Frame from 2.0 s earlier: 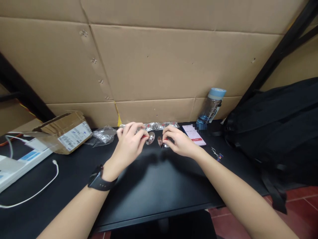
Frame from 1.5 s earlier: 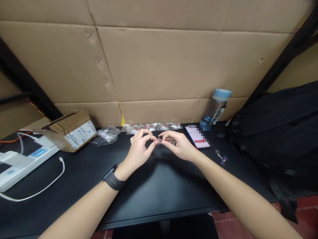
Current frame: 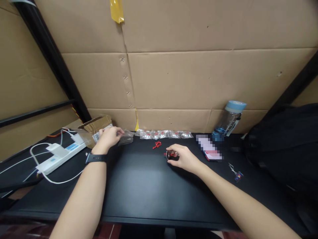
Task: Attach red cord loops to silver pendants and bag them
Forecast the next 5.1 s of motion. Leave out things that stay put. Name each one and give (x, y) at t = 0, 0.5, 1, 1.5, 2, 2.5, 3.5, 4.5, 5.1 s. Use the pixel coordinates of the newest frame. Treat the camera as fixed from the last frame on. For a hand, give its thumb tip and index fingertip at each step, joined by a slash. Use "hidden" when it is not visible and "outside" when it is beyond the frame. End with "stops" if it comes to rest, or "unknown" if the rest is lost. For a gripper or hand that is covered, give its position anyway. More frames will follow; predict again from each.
silver pendant with red loop: (169, 155) (186, 140) (185, 151) (185, 164) (180, 164) (176, 162) (167, 156) (170, 159) (170, 153)
silver pendant with red loop: (171, 155) (187, 140) (186, 152) (186, 164) (181, 164) (177, 162) (168, 156) (171, 159) (171, 153)
small clear plastic bag: (125, 137) (172, 150) (174, 157) (174, 158) (174, 159) (174, 159) (170, 162) (174, 160) (172, 150)
left hand: (121, 135)/(123, 134) (170, 165)/(175, 161) (170, 179)/(179, 169) (172, 185)/(182, 173) (172, 186)/(182, 174) (170, 186)/(182, 174) (156, 177)/(169, 179) (165, 164)/(163, 165) (165, 153)/(162, 155)
right hand: (170, 161)/(167, 152) (185, 145)/(182, 136) (186, 159)/(179, 151) (189, 170)/(185, 164) (184, 171)/(181, 164) (181, 167)/(182, 162) (171, 162)/(174, 159) (178, 161)/(176, 161) (177, 156)/(177, 155)

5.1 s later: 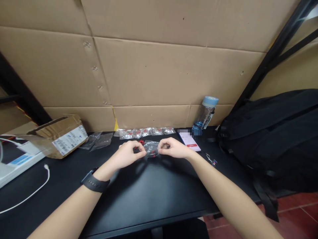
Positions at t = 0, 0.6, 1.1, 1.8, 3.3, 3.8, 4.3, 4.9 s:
silver pendant with red loop: (152, 151) (152, 152) (152, 149) (151, 153) (157, 143) (153, 129) hidden hidden
silver pendant with red loop: (153, 151) (153, 152) (153, 149) (152, 153) (158, 143) (155, 129) hidden hidden
small clear plastic bag: (152, 149) (151, 146) (151, 145) (150, 153) (153, 144) (149, 130) (152, 132) (165, 131)
left hand: (146, 152)/(144, 154) (146, 146)/(145, 148) (144, 147)/(140, 139) (141, 154)/(145, 150) (148, 151)/(150, 151) (132, 150)/(135, 143) (137, 147)/(135, 147) (141, 148)/(139, 150)
right hand: (159, 153)/(160, 152) (158, 145)/(158, 147) (159, 148)/(159, 149) (158, 153)/(159, 153) (158, 146)/(160, 145) (152, 131)/(155, 130) (160, 139)/(159, 134) (163, 154)/(159, 148)

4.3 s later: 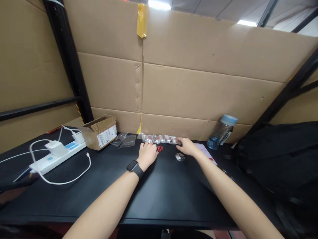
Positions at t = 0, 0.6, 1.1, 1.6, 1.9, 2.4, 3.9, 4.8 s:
small clear plastic bag: (174, 140) (186, 142) stops
round silver pendant: (180, 157) (181, 157) (181, 151) (177, 152) (176, 152) (177, 152) (175, 151) (176, 161)
red cord loop: (159, 149) (163, 150) (170, 155) (172, 152) (172, 152) (173, 151) (173, 151) (175, 160)
left hand: (158, 152)/(156, 152) (163, 153)/(161, 154) (171, 155)/(171, 156) (171, 153)/(173, 153) (171, 151)/(172, 153) (171, 150)/(171, 151) (172, 151)/(172, 152) (171, 156)/(175, 159)
right hand: (178, 148)/(177, 143) (181, 162)/(177, 156) (181, 158)/(178, 150) (178, 159)/(176, 148) (178, 160)/(177, 148) (178, 160)/(178, 148) (177, 159)/(178, 148) (178, 158)/(178, 161)

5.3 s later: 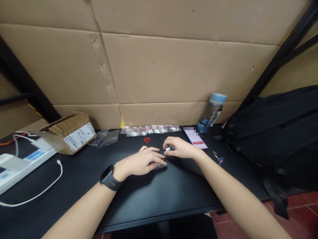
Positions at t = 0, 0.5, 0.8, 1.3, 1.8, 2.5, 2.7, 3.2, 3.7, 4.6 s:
round silver pendant: (169, 149) (172, 148) (173, 149) (173, 146) (165, 144) (158, 143) (156, 142) (149, 143) (150, 144) (154, 152)
red cord loop: (147, 140) (147, 140) (147, 140) (149, 148) (155, 142) (157, 143) (156, 143) (155, 143) (156, 144) hidden
left hand: (157, 163)/(167, 167) (146, 148)/(149, 142) (147, 148)/(146, 149) (147, 148)/(148, 149) (155, 144)/(155, 142) (155, 142)/(156, 143) (155, 142)/(156, 143) (154, 142)/(156, 143) (155, 143)/(156, 144) (145, 150)/(156, 152)
right hand: (166, 153)/(164, 151) (172, 152)/(166, 146) (174, 153)/(167, 146) (172, 151)/(166, 141) (166, 150)/(161, 137) (160, 150)/(161, 136) (159, 151)/(161, 137) (158, 147)/(159, 141) (160, 144)/(159, 147) (164, 163)/(159, 157)

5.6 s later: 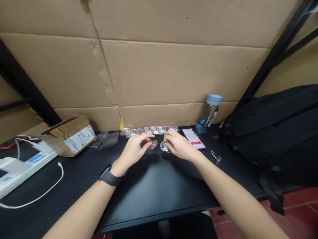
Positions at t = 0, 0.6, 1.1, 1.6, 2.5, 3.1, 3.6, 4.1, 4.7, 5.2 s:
round silver pendant: (164, 146) (158, 143) (154, 153) (153, 150) (153, 153) (160, 144) (167, 140) (175, 155) (169, 160) (165, 158)
round silver pendant: (153, 144) (156, 143) (153, 153) (153, 150) (152, 153) (159, 144) (165, 140) (174, 155) (168, 161) (164, 158)
red cord loop: (165, 143) (160, 143) (158, 152) (156, 151) (155, 152) (162, 144) (168, 139) (176, 152) hidden hidden
red cord loop: (150, 143) (154, 143) (150, 152) (150, 150) (148, 152) (155, 145) (160, 141) hidden hidden hidden
small clear plastic bag: (111, 139) (111, 139) (111, 139) (111, 139) (113, 140) (125, 150) (132, 146) (161, 157) stops
left hand: (150, 143)/(154, 137) (155, 143)/(151, 144) (152, 153)/(150, 147) (147, 152)/(151, 146) (119, 142)/(120, 137) (123, 149)/(129, 142) (136, 164)/(140, 153) (161, 182)/(170, 170) (160, 182)/(172, 171) (157, 178)/(171, 171)
right hand: (165, 142)/(165, 144) (160, 144)/(160, 145) (157, 155)/(154, 148) (157, 153)/(153, 148) (153, 160)/(152, 147) (159, 150)/(157, 143) (166, 146)/(163, 140) (180, 162)/(172, 157) (173, 163)/(168, 159) (168, 162)/(166, 155)

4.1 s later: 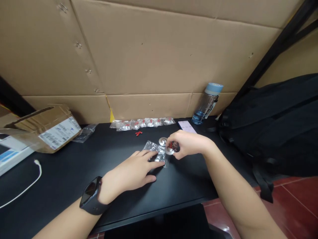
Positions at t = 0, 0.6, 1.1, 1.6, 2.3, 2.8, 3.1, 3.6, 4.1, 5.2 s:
round silver pendant: (170, 149) (164, 154) (159, 152) (156, 151) (152, 149) (150, 146) (148, 142) (149, 142) (148, 143) (170, 125)
round silver pendant: (169, 149) (163, 155) (158, 152) (155, 151) (151, 149) (149, 146) (147, 142) (148, 142) (148, 143) (169, 125)
small clear plastic bag: (155, 152) (155, 152) (154, 152) (154, 153) (151, 154) (150, 149) (148, 139) (148, 142) (148, 142) (169, 125)
left hand: (154, 177)/(165, 164) (154, 177)/(167, 166) (150, 173)/(166, 166) (146, 171)/(163, 164) (135, 156)/(144, 157) (143, 149)/(142, 150) (143, 145)/(140, 149) (142, 143)/(139, 149) (145, 142)/(148, 140) (143, 142)/(144, 141)
right hand: (176, 156)/(167, 151) (168, 157)/(163, 153) (162, 155)/(160, 149) (157, 151)/(156, 144) (156, 147)/(153, 143) (158, 148)/(157, 149) (159, 143)/(158, 143) (159, 142)/(155, 139) (155, 143)/(150, 142) (173, 125)/(174, 119)

